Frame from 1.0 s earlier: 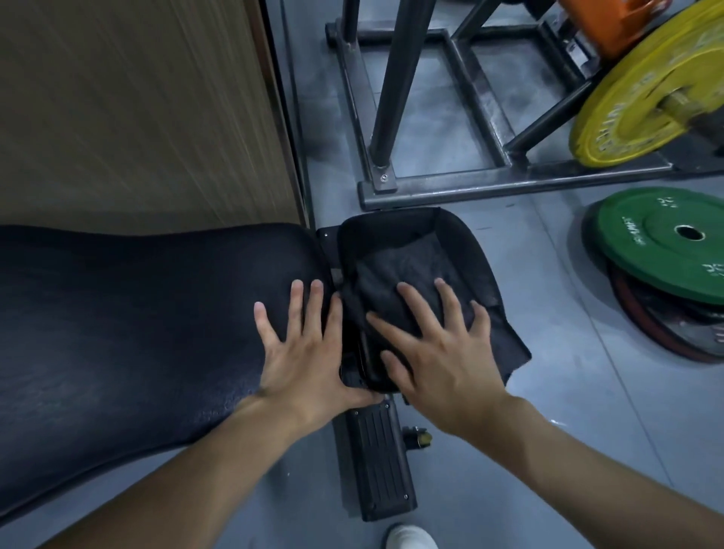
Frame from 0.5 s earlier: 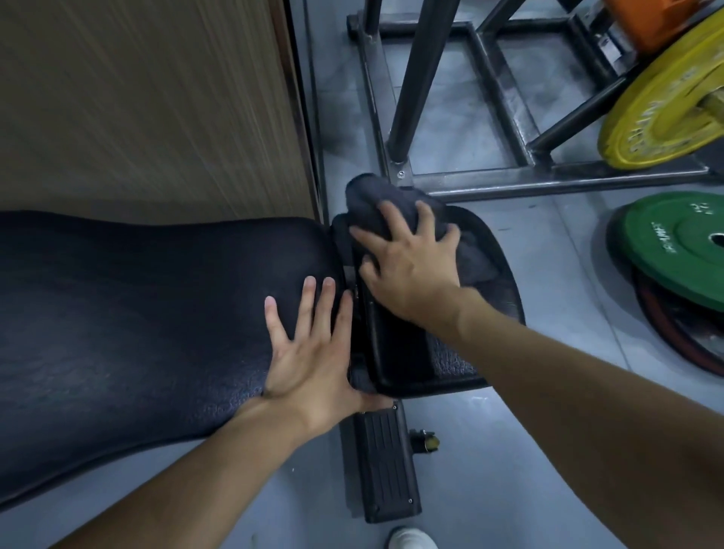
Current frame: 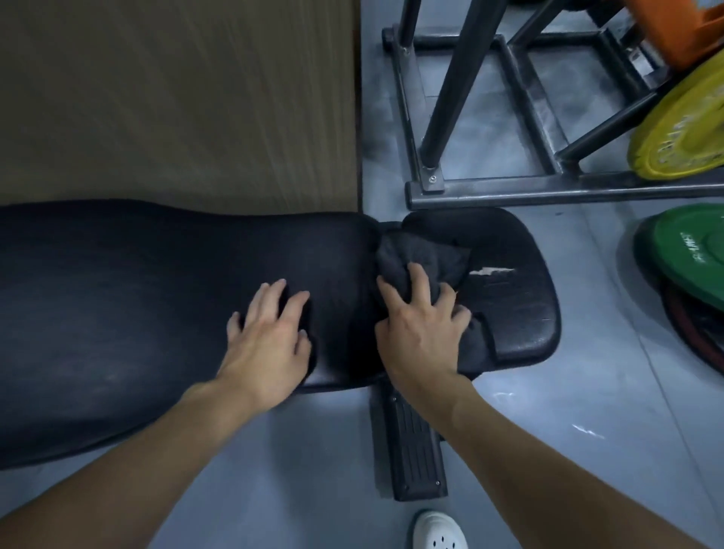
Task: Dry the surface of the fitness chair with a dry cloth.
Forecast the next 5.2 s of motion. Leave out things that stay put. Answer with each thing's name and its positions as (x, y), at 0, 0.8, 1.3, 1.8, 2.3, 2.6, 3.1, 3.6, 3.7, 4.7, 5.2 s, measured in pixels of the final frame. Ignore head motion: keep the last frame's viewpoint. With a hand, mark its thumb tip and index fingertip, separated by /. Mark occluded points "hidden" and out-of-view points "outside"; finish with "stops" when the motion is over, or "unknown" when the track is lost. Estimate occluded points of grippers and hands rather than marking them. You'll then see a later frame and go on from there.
dark gray cloth: (428, 283) outside outside outside outside outside outside outside outside outside outside
left hand: (303, 327)/(304, 284) outside outside outside outside outside outside outside outside outside outside
right hand: (391, 324)/(385, 281) outside outside outside outside outside outside outside outside outside outside

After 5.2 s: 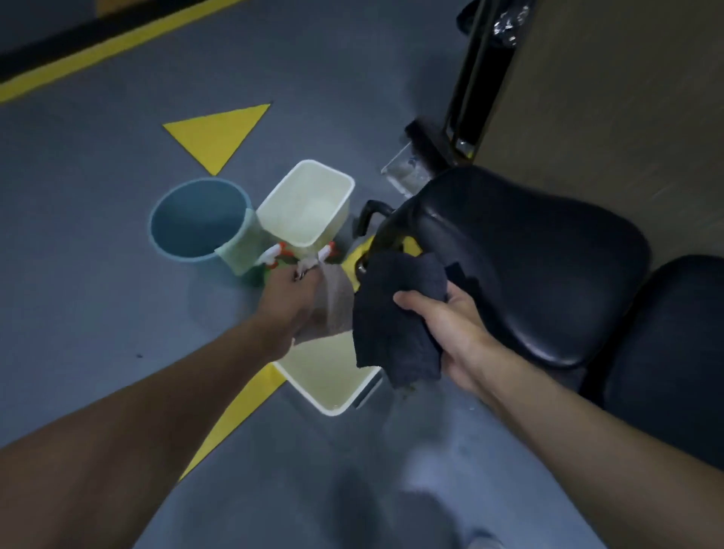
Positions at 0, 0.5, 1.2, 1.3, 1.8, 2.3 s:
dark gray cloth: (396, 317) (371, 352) (375, 353) (377, 351) (374, 351) (373, 391)
small light gray rag: (325, 302) (327, 348) (327, 367) (326, 365) (324, 368) (326, 375)
left hand: (317, 265)/(326, 273) (318, 325)/(323, 335) (316, 341)/(321, 356) (315, 341)/(322, 352) (313, 345)/(322, 356) (313, 356)/(321, 351)
right hand: (392, 298)/(404, 286) (365, 345)/(373, 335) (370, 342)/(379, 334) (372, 339)/(390, 330) (365, 343)/(386, 315) (338, 363)/(344, 344)

